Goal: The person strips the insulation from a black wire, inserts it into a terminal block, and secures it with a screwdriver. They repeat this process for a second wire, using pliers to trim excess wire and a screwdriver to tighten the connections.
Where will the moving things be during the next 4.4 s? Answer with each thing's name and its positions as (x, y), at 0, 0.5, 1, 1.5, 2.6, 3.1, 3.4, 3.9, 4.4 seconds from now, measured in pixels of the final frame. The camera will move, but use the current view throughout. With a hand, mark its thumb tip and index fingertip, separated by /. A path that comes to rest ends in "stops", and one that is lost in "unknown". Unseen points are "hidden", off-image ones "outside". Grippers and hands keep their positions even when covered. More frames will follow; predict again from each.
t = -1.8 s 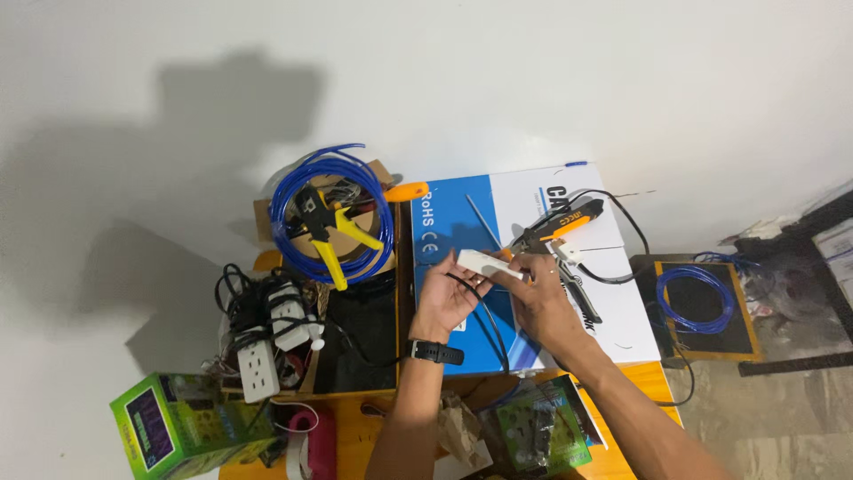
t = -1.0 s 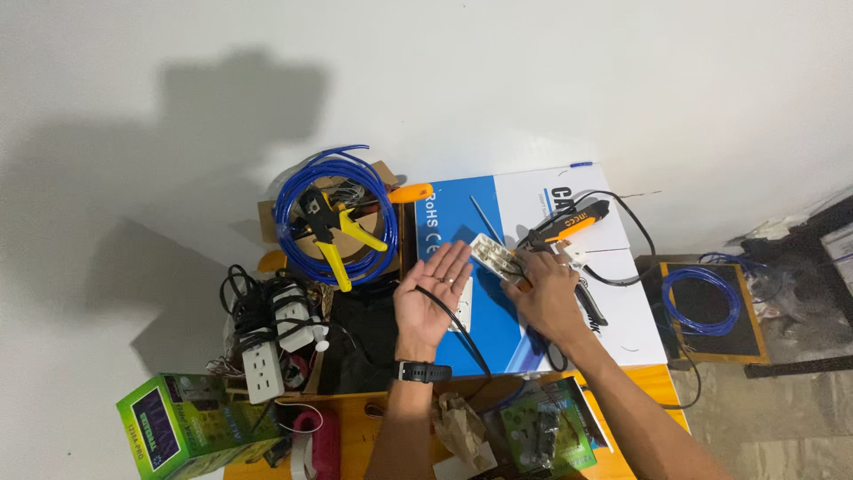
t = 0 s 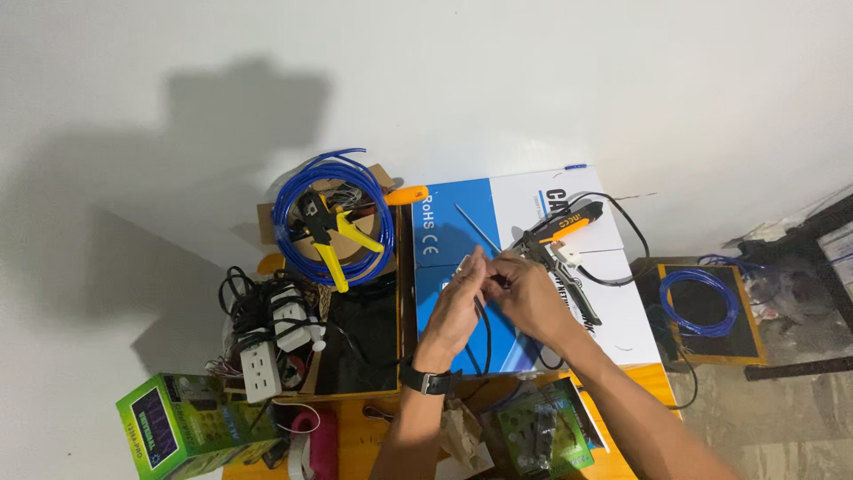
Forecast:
loose black wire: (486, 329) (487, 333) (478, 333) (476, 341) (490, 336) (481, 337) (483, 336) (482, 336) (478, 283)
left hand: (474, 265)/(479, 252) (480, 267)/(487, 248) (475, 275)/(470, 271) (483, 279)/(488, 277) (488, 277)/(488, 280) (475, 270)/(475, 273) (486, 276)/(486, 277) (489, 275)/(489, 280) (493, 288)/(491, 293)
right hand: (484, 283)/(481, 273) (484, 287)/(484, 272) (534, 262)/(523, 269) (507, 268)/(495, 264) (501, 264)/(491, 265) (513, 258)/(503, 254) (508, 260)/(505, 257) (505, 266)/(508, 254) (497, 282)/(492, 275)

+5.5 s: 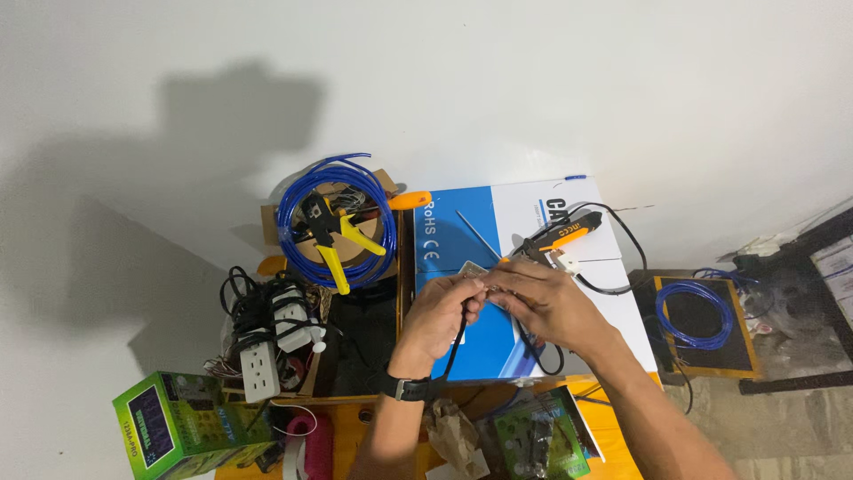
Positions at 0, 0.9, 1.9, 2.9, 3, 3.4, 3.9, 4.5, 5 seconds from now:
loose black wire: (457, 340) (486, 285) (482, 282) (494, 284) (484, 278) (455, 343) (451, 282) (445, 346) (442, 356)
black and grey pliers: (536, 256) (536, 256) (536, 256) (536, 256) (536, 256) (548, 266) (548, 270) (536, 257) (525, 270)
left hand: (477, 280)/(483, 293) (488, 282)/(491, 277) (488, 278)/(486, 276) (486, 284)/(491, 278) (491, 283)/(491, 269) (485, 279)/(494, 276) (475, 274)/(480, 270) (469, 271)/(475, 268) (460, 267)/(468, 260)
right hand: (495, 299)/(488, 279) (504, 280)/(507, 288) (500, 284)/(504, 288) (504, 276)/(505, 287) (508, 276)/(503, 282) (541, 296)/(568, 276) (540, 312)/(572, 287) (532, 293)/(531, 234) (520, 302)/(542, 297)

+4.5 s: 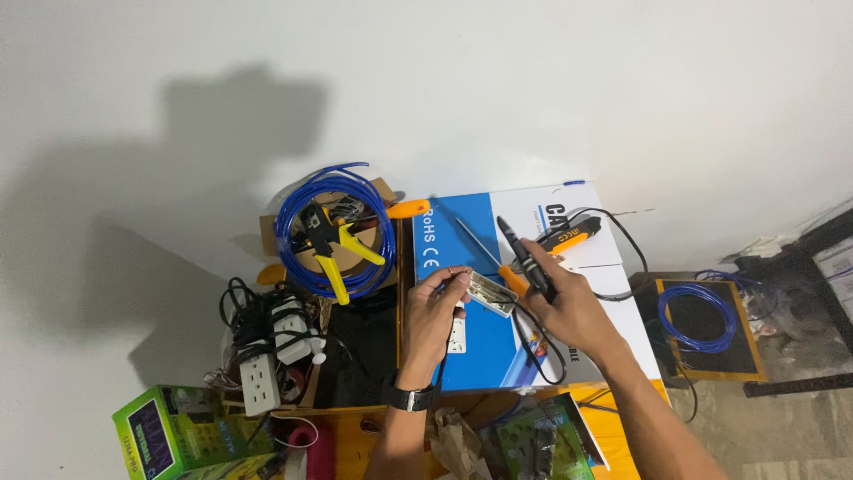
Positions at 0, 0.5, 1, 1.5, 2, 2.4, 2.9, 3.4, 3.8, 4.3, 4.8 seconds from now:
loose black wire: (444, 353) (440, 364) (444, 368) (443, 372) (443, 372) (444, 294) (433, 303) (433, 304) (437, 302) (443, 331) (450, 336)
black and grey pliers: (529, 267) (519, 280) (508, 289) (508, 289) (517, 290) (516, 290) (510, 300) (510, 303) (510, 303) (532, 273) (538, 278)
left hand: (466, 278)/(473, 274) (457, 274)/(465, 267) (458, 274)/(466, 269) (461, 278)/(469, 272) (465, 276)/(474, 271) (466, 282)/(471, 261) (465, 288)/(467, 281) (464, 292)/(468, 289) (467, 290)/(471, 290) (451, 281)/(460, 269) (451, 282)/(455, 274)
right hand: (530, 298)/(528, 239) (518, 308)/(540, 302) (532, 319)/(510, 285) (529, 317)/(514, 290) (530, 318)/(523, 310) (533, 318)/(508, 296) (537, 332)/(501, 303) (537, 331)/(517, 314) (528, 325)/(522, 322) (542, 306)/(545, 284) (544, 312)/(549, 286)

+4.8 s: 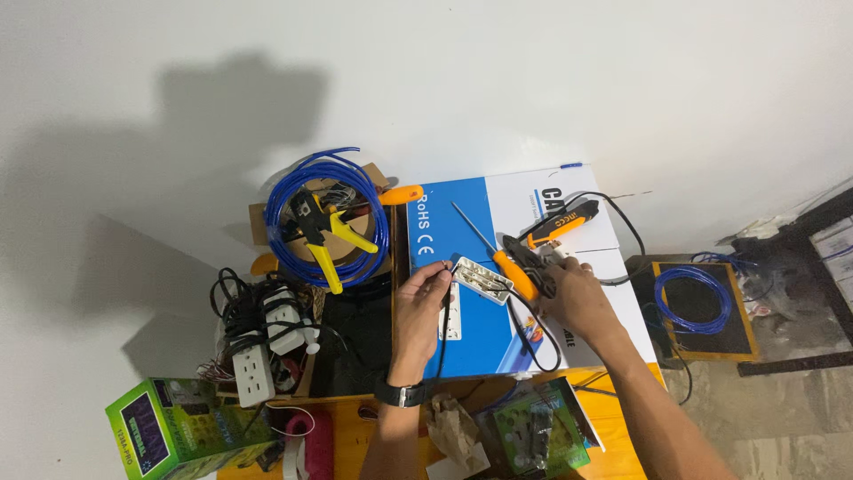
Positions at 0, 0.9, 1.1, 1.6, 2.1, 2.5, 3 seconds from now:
loose black wire: (445, 327) (522, 317) (522, 322) (523, 339) (515, 323) (519, 307) (522, 324)
black and grey pliers: (534, 268) (565, 287) stops
left hand: (446, 273)/(450, 265) (479, 263)/(479, 261) (476, 266)/(475, 263) (486, 280)/(486, 278) (474, 292)/(474, 289) (444, 270)/(446, 266) (456, 271)/(463, 249)
right hand: (540, 302)/(545, 275) (495, 265)/(491, 271) (492, 265)/(488, 274) (496, 275)/(489, 287) (528, 260)/(516, 267) (549, 247)/(537, 252) (493, 283)/(491, 276)

